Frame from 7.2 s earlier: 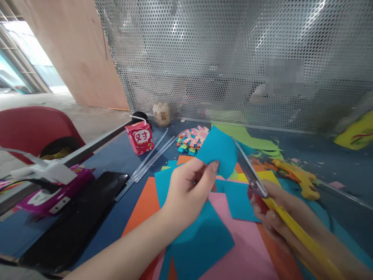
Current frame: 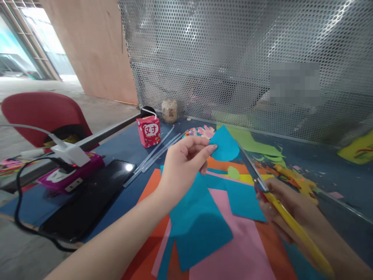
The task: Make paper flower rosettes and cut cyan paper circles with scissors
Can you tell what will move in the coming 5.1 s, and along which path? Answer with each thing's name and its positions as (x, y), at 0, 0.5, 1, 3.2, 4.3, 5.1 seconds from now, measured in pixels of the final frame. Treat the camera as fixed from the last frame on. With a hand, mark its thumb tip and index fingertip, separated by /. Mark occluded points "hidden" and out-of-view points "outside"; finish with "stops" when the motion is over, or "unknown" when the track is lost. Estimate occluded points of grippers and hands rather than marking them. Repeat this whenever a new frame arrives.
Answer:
yellow and red handled scissors: (265, 190) (266, 191) hidden (268, 189) (268, 188) (263, 180)
cyan paper circle cutout: (224, 145) (228, 149) (229, 153) (229, 153) (229, 158) (243, 189)
cyan paper trimmings: hidden hidden hidden (227, 170) (223, 177) (211, 179)
left hand: (217, 146)/(211, 149) (221, 150)/(214, 154) (222, 152)/(215, 156) (224, 153)/(218, 153) (222, 153)/(221, 151) (235, 182)/(230, 180)

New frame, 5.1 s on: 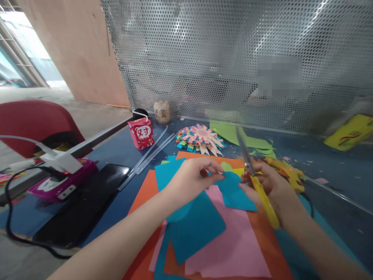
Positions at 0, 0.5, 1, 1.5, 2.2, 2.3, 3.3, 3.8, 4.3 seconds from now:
yellow and red handled scissors: (251, 173) (245, 177) (250, 174) (268, 162) (257, 163) (258, 162) (254, 161) (257, 163) (267, 163)
cyan paper circle cutout: (231, 182) (262, 162) stops
cyan paper trimmings: (203, 175) (199, 176) (218, 142) (261, 145) (259, 148) (257, 150) stops
left hand: (225, 176)/(221, 175) (193, 181)/(195, 172) (220, 145)/(216, 147) (278, 130)/(273, 129) (269, 146)/(268, 143) (269, 146)/(268, 144) (252, 144)/(252, 138) unknown
right hand: (231, 183)/(245, 175) (232, 182)/(245, 178) (239, 178)/(251, 171) (251, 160)/(262, 159) (250, 173)/(262, 159) (250, 175)/(262, 159) (251, 155)/(254, 154) (248, 159)/(254, 157) (256, 154)/(251, 151)

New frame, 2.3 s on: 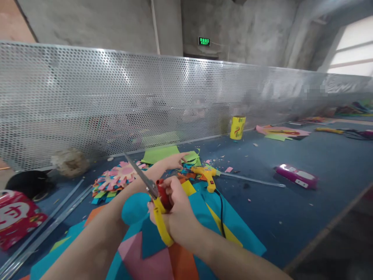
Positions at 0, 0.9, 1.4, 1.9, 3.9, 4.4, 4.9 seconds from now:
yellow and red handled scissors: (156, 198) (153, 198) (158, 198) (169, 190) hidden (163, 221) (158, 224)
cyan paper circle cutout: (136, 208) (136, 208) (136, 208) (136, 208) (113, 250) (110, 251) (68, 244)
left hand: (190, 162)/(191, 159) (181, 164)/(181, 158) unknown
right hand: (150, 216)/(159, 192) (146, 194)/(154, 189) (146, 199)/(155, 191) (156, 188)/(157, 183) unknown

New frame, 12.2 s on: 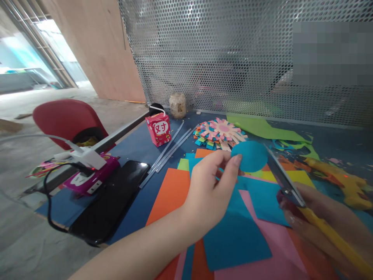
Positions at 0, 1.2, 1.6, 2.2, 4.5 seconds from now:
left hand: (241, 155)/(237, 176) (244, 161)/(242, 169) (239, 153)/(236, 153) (240, 154)/(235, 155) (241, 153)/(233, 151)
right hand: (280, 212)/(280, 204) (278, 210)/(279, 208) (277, 207)/(285, 210) (253, 194)/(271, 197) (286, 209)/(281, 205)

